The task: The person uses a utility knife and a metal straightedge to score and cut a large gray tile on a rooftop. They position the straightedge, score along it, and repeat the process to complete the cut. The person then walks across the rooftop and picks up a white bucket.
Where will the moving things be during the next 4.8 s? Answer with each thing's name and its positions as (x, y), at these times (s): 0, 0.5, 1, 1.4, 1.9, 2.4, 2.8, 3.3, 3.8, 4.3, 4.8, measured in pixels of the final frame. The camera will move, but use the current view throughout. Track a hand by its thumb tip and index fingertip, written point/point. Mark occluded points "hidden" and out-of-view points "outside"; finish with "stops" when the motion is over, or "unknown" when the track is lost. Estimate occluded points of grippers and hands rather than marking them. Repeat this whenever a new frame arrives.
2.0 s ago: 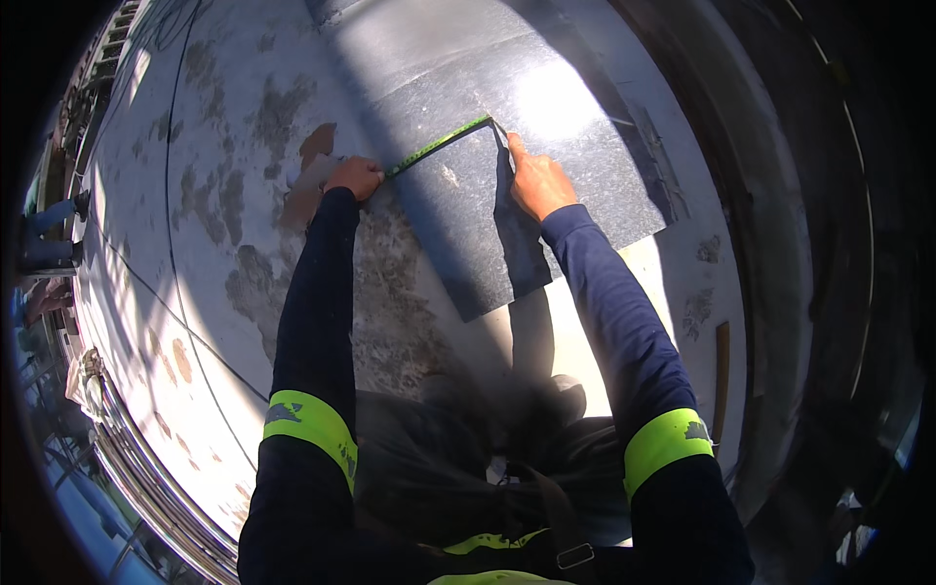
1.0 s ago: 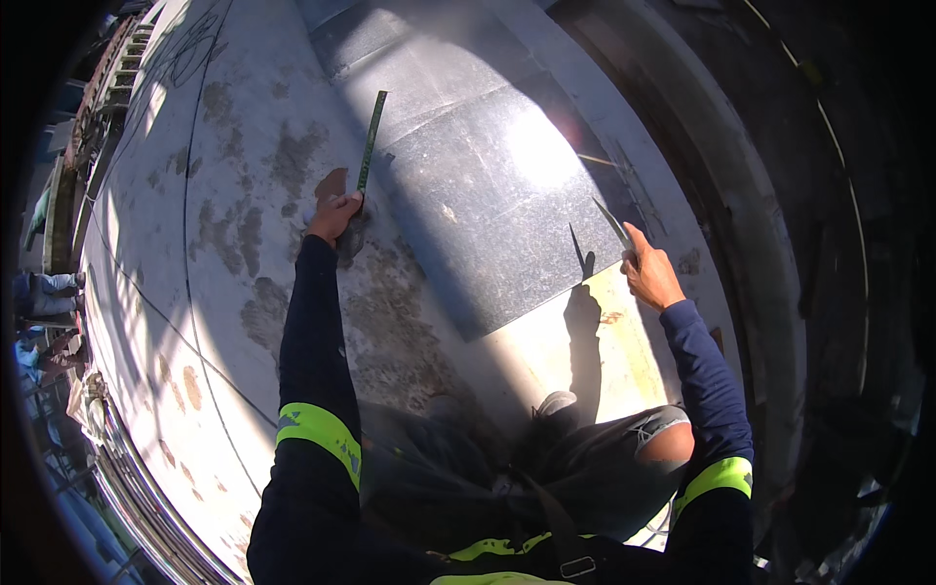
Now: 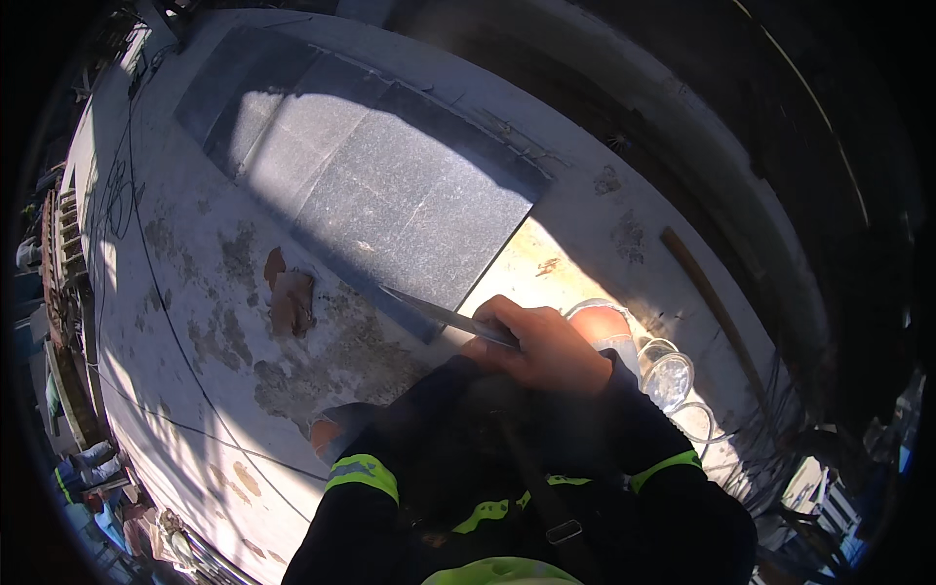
tape measure with green blade: (415, 299) (474, 332) hidden hidden hidden hidden hidden hidden hidden hidden hidden
pointed metal knife: (456, 319) (456, 301) (423, 222) (391, 190) (385, 193) (384, 193) (378, 200) (473, 165) (470, 235) (468, 212) (465, 202)
left hand: (519, 360)/(508, 348) (493, 340)/(491, 330) (481, 365)/(483, 348) (475, 374)/(481, 361) (474, 369)/(477, 359) (472, 368)/(475, 361) (474, 368)/(473, 360) (490, 366)/(483, 341) (488, 353)/(488, 320) (489, 348)/(495, 321) (468, 302)/(462, 266)
right hand: (486, 348)/(485, 321) (495, 325)/(476, 300) (462, 237)/(432, 215) (420, 197)/(402, 188) (410, 201)/(396, 187) (410, 203)/(394, 187) (392, 216)/(390, 195) (498, 185)/(481, 156) (496, 264)/(478, 223) (491, 231)/(483, 212) (485, 219)/(488, 214)

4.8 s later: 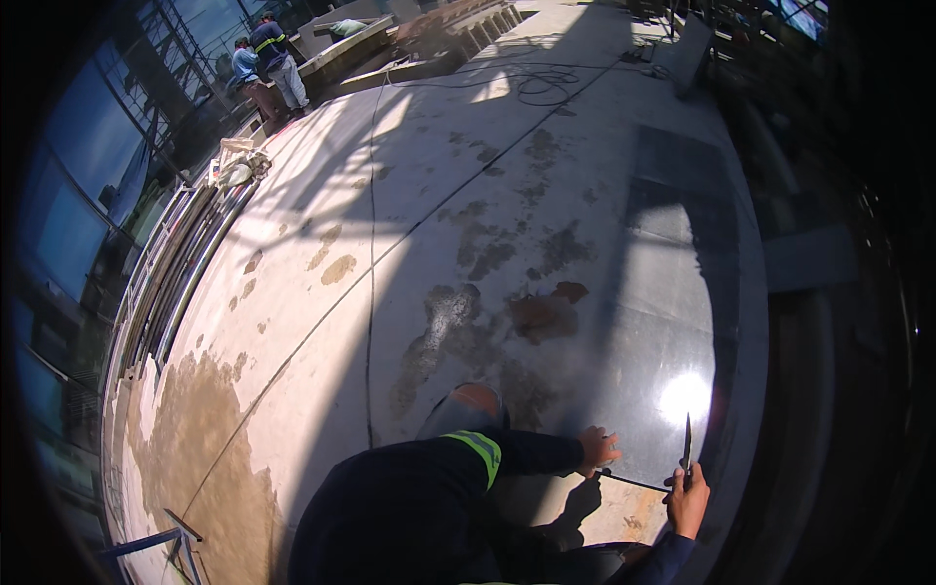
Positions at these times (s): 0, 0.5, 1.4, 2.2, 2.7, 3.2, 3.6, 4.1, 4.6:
tape measure with green blade: hidden hidden (589, 422) (573, 411) (573, 411) hidden hidden hidden hidden
pointed metal knife: (687, 450) (678, 442) (689, 468) (598, 501) (583, 421) (533, 96) (487, 66) (455, 48) (437, 39)
left hand: (586, 474)/(615, 458) (567, 457)/(595, 454) (573, 458)/(598, 418) (288, 462)/(302, 455) (314, 266)/(346, 286) (366, 73)/(386, 100) (374, 16)/(388, 36) (375, 29)/(377, 44) (361, 56)/(355, 70)
right hand: (682, 469)/(682, 469) (671, 464)/(674, 463) (680, 485)/(679, 487) (575, 530)/(589, 526) (553, 453)/(562, 458) (530, 101)/(530, 112) (548, 157)/(557, 161) (501, 106)/(507, 110) (437, 41)/(440, 45)

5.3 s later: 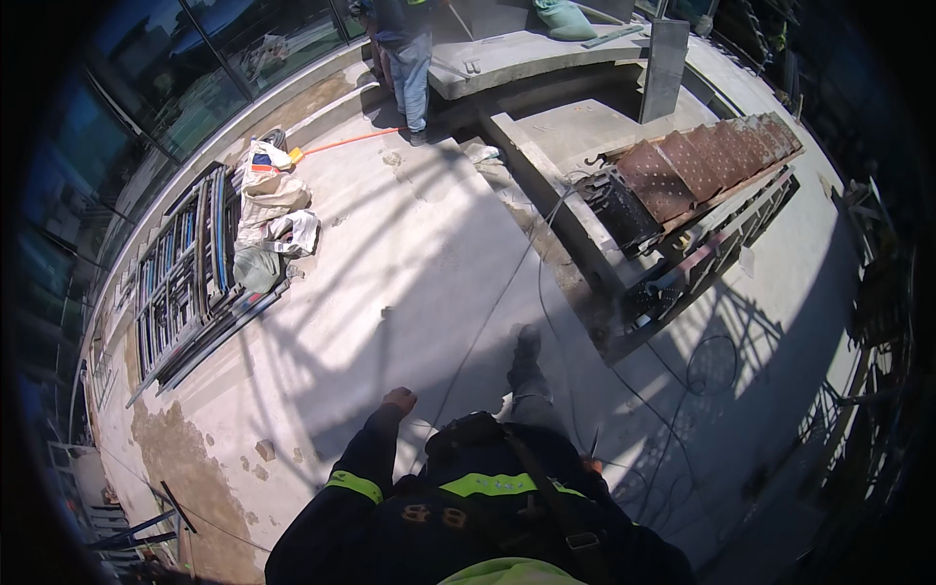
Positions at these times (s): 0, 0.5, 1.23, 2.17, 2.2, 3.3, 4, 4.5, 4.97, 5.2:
pointed metal knife: (594, 446) hidden hidden (522, 6) (521, 5) outside hidden hidden hidden hidden
long metal straightedge: (592, 12) (592, 12) (592, 12) (592, 12) (592, 12) outside outside (527, 19) (521, 123) (547, 199)
left hand: (416, 396)/(413, 397) (412, 277)/(413, 284) (442, 130)/(443, 137) (460, 102)/(455, 112) (461, 98)/(456, 109) (443, 92)/(438, 100) (431, 104)/(431, 111) (513, 52)/(525, 73) (532, 132)/(535, 164) (542, 202)/(543, 234)
right hand: (576, 462)/(579, 461) (547, 232)/(543, 240) (561, 164)/(561, 171) outside/(509, 10) outside/(509, 9) outside (503, 21)/(511, 26) (488, 66)/(499, 69) (406, 223)/(433, 225) (378, 303)/(397, 318)

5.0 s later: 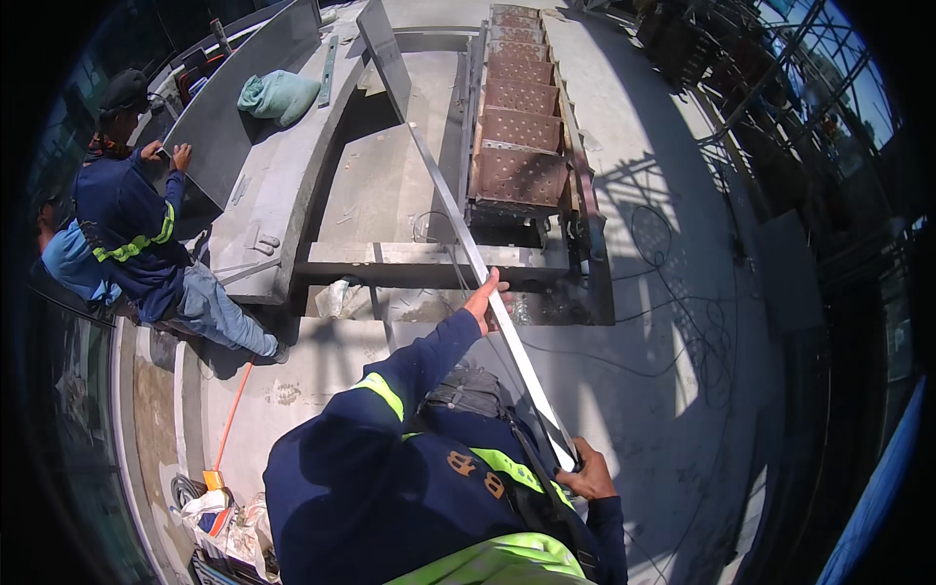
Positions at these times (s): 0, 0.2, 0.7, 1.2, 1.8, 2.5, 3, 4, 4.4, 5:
pointed metal knife: hidden hidden (599, 559) outside outside (736, 583) (750, 578) (741, 529) (742, 529) (733, 547)
long metal straightedge: (483, 275) (571, 316) (640, 432) (683, 488) (742, 507) (769, 514) (770, 507) (746, 484) (741, 494) (739, 497)
left hand: (495, 270)/(509, 290) (587, 328)/(588, 339) (661, 402)/(655, 404) (703, 492)/(697, 492) (756, 511)/(750, 508) (781, 510)/(776, 511) (785, 478)/(779, 478) (764, 453)/(757, 453) (759, 454)/(753, 456) (756, 440)/(761, 438)
right hand: (560, 473)/(568, 447) (581, 513)/(592, 500) (578, 562)/(592, 569) outside outside outside (754, 574)/(751, 572) (742, 522)/(739, 522) (742, 523)/(740, 525) (734, 542)/(731, 546)

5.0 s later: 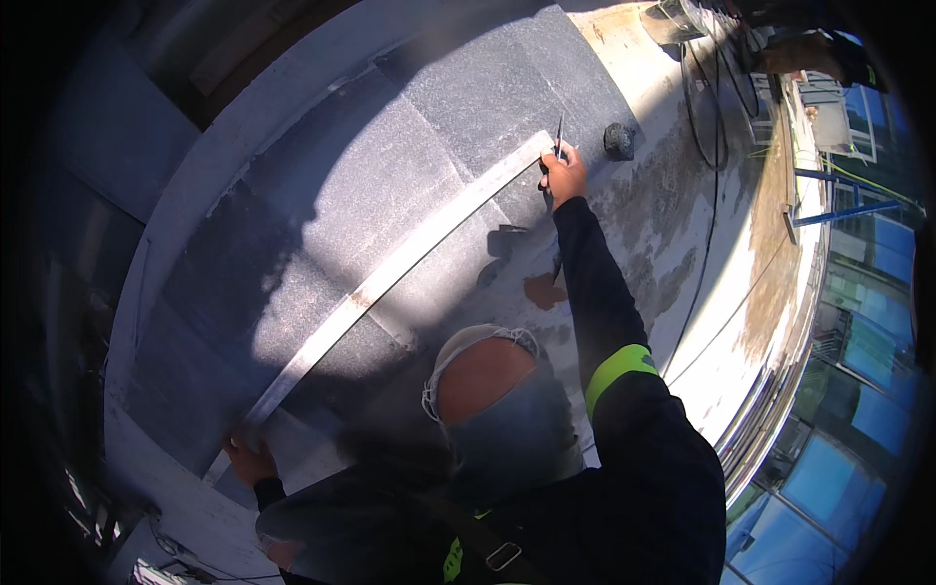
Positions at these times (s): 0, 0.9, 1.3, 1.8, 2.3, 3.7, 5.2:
pointed metal knife: (559, 143) (559, 115) (563, 115) (564, 113) (571, 116) (577, 114) (567, 108)
long metal straightedge: (380, 281) (373, 281) (372, 289) (373, 287) (341, 319) (334, 312) (367, 284)
left hand: (259, 442)/(232, 426) (249, 442)/(232, 428) (251, 446)/(235, 430) (250, 448)/(235, 431) (254, 462)/(223, 451) (234, 450)/(218, 437) (230, 462)/(214, 444)
right hand: (543, 153)/(553, 144) (544, 132)/(543, 130) (550, 129)/(549, 130) (550, 127)/(548, 127) (560, 117)/(559, 118) (567, 118)/(565, 111) (554, 129)/(550, 125)

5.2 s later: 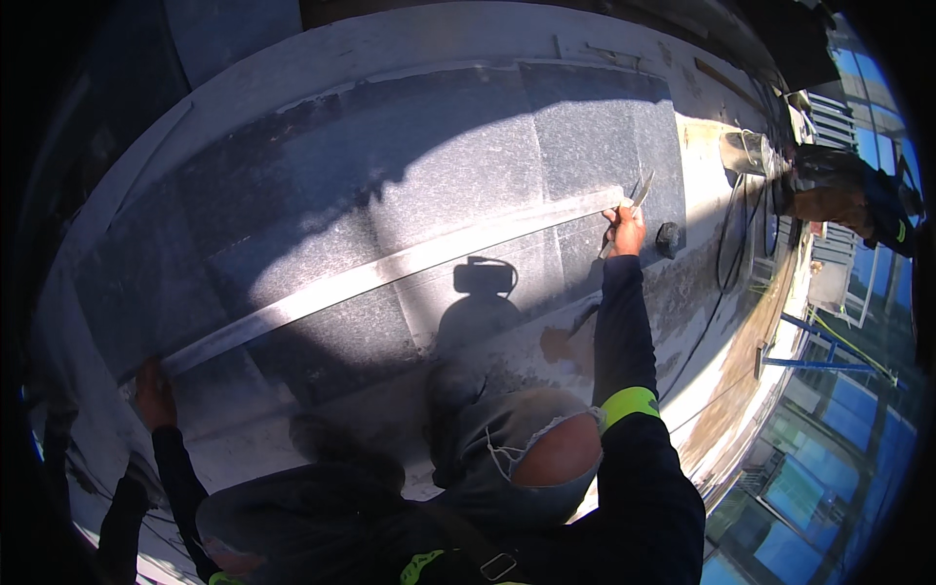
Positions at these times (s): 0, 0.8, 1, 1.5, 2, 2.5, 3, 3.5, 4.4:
pointed metal knife: (642, 192) (647, 203) (635, 200) (636, 200) (637, 202) (649, 222) (368, 140) (225, 273) (610, 190)
long metal straightedge: (389, 268) (349, 277) (339, 285) (332, 283) (339, 283) (338, 284) (319, 287) (323, 293) (414, 251)
left hand: (160, 386)/(151, 360) (174, 367)/(161, 344) (175, 379)/(163, 356) (174, 375)/(162, 352) (175, 372)/(164, 352) (196, 381)/(154, 377) (234, 338)/(182, 366) (231, 341)/(178, 369) (183, 361)/(159, 361)
right hand: (623, 205)/(620, 200) (638, 201)/(637, 198) (629, 196)/(628, 193) (628, 197)/(624, 194) (630, 197)/(627, 194) (650, 199)/(642, 205) (369, 153)/(359, 116) (243, 291)/(239, 262) (591, 200)/(598, 201)

